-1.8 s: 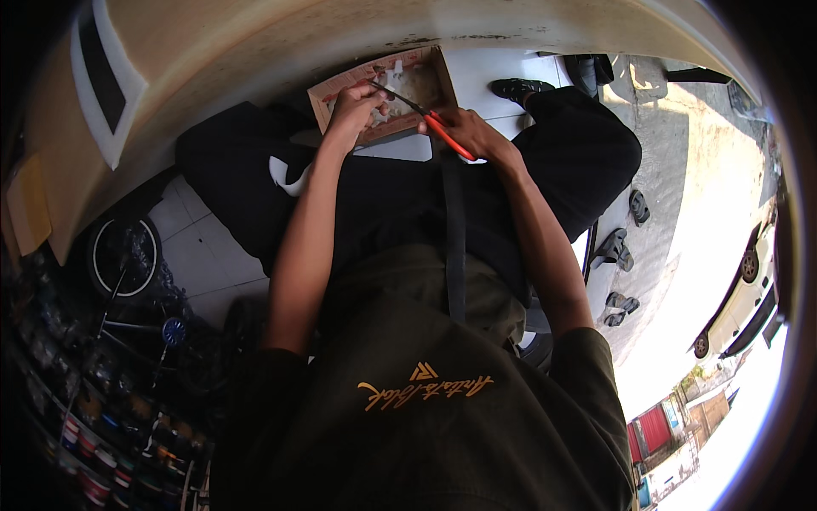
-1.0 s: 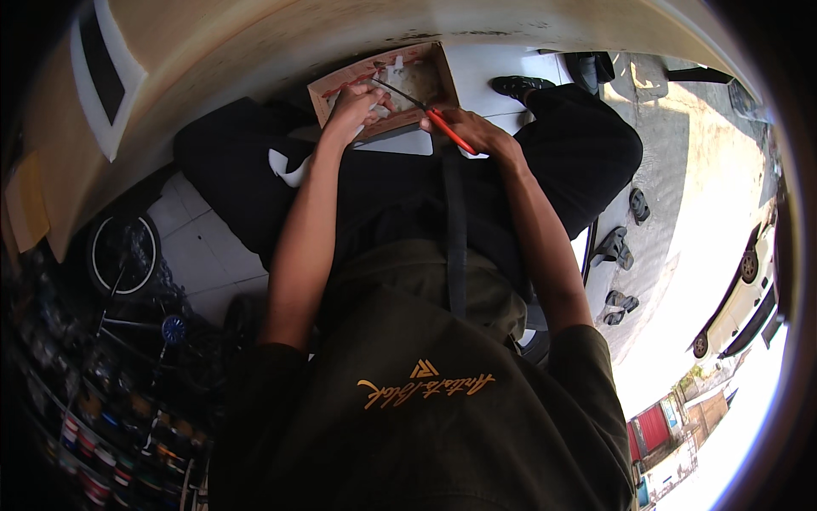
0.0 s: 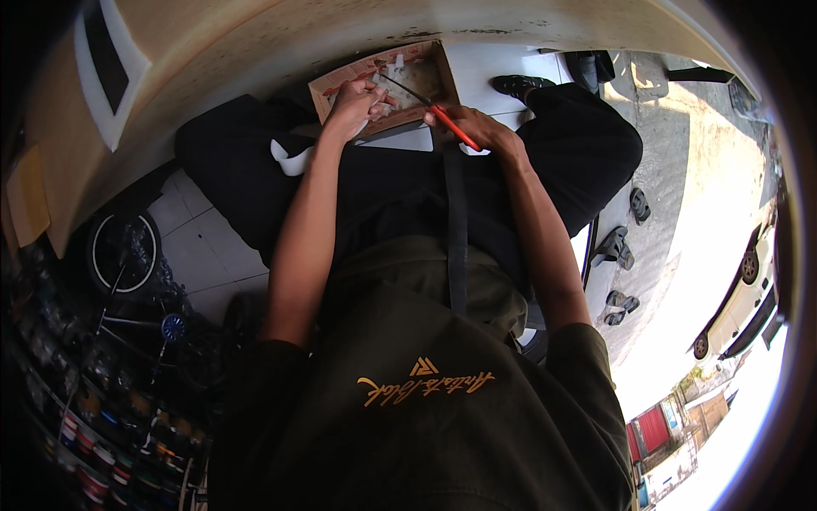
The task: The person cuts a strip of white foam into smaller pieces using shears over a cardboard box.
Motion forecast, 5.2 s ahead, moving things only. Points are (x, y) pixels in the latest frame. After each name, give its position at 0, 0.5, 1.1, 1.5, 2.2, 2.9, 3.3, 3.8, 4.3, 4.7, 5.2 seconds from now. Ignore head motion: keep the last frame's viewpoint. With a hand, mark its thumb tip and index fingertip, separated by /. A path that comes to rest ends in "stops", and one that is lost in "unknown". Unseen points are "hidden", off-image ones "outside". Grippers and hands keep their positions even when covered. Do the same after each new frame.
orange-handled shears: (433, 109) (430, 112) (431, 113) (433, 112) (435, 112) (436, 109) (435, 110) (435, 107) (425, 89) stops
white foam strip: (374, 89) (370, 94) (368, 106) (364, 102) (366, 105) (365, 102) (365, 105) (365, 106) (387, 126) stops
left hand: (384, 89)/(389, 94) (384, 90)/(387, 94) (383, 98)/(386, 101) (379, 91)/(375, 88) (386, 93)/(382, 95) (377, 89)/(376, 87) (378, 87)/(373, 85) (380, 91)/(372, 89) (409, 115)/(401, 107) (412, 119)/(411, 117) (409, 120)/(410, 123)
right hand: (426, 119)/(437, 122) (424, 124)/(440, 129) (425, 128)/(441, 127) (427, 123)/(439, 123) (428, 123)/(464, 140) (429, 123)/(441, 125) (429, 119)/(455, 134) (429, 123)/(456, 135) (425, 111)/(418, 115) (425, 112)/(426, 117) (422, 111)/(433, 117)

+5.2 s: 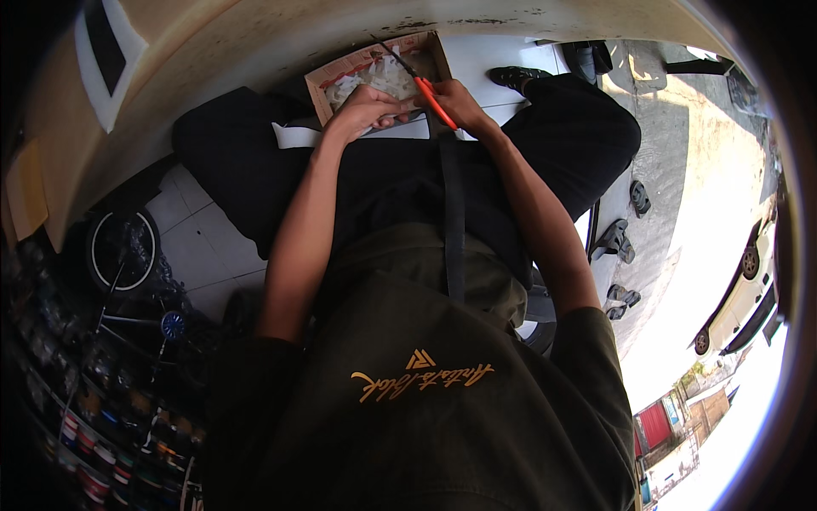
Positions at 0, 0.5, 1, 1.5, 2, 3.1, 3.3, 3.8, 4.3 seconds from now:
orange-handled shears: (417, 80) (430, 91) (430, 101) (430, 98) (434, 96) (431, 93) (424, 79) stops
white foam strip: (382, 119) (372, 96) (368, 91) (371, 97) (366, 104) (362, 99) (382, 117) stops
left hand: (405, 109)/(407, 112) (386, 88)/(387, 92) (379, 80)/(382, 81) (381, 81)/(384, 84) (378, 80)/(382, 82) (376, 81)/(369, 78) (403, 101)/(398, 95) (403, 104)/(402, 100) (408, 109)/(409, 108)
right hand: (418, 100)/(429, 106) (424, 106)/(446, 109) (425, 115)/(439, 116) (425, 118)/(442, 121) (429, 108)/(449, 119) (424, 105)/(437, 120) (420, 98)/(429, 113) (417, 101)/(421, 112) (420, 98)/(421, 104)

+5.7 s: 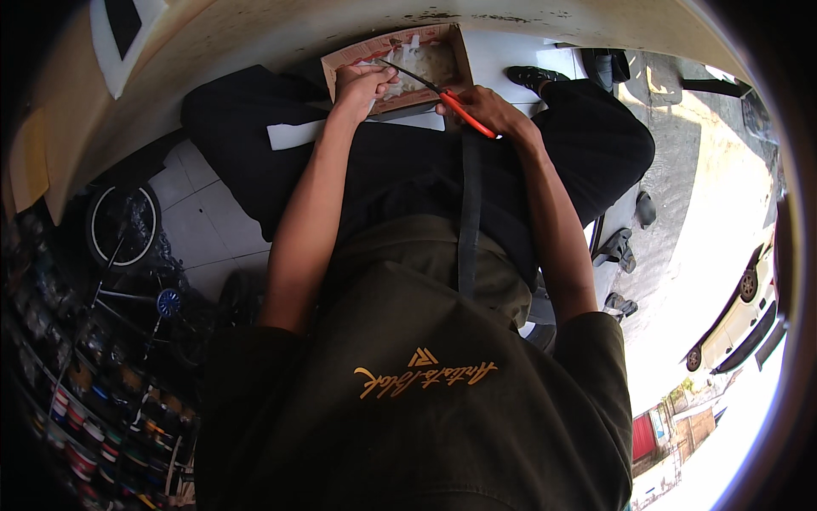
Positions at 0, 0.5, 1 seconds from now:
orange-handled shears: (443, 96) (444, 71) (443, 69)
white foam strip: (377, 73) (406, 100) (409, 102)
left hand: (395, 70)/(395, 74) (427, 95)/(424, 89) (434, 97)/(429, 93)
right hand: (437, 110)/(454, 115) (440, 90)/(438, 102) (442, 91)/(438, 100)

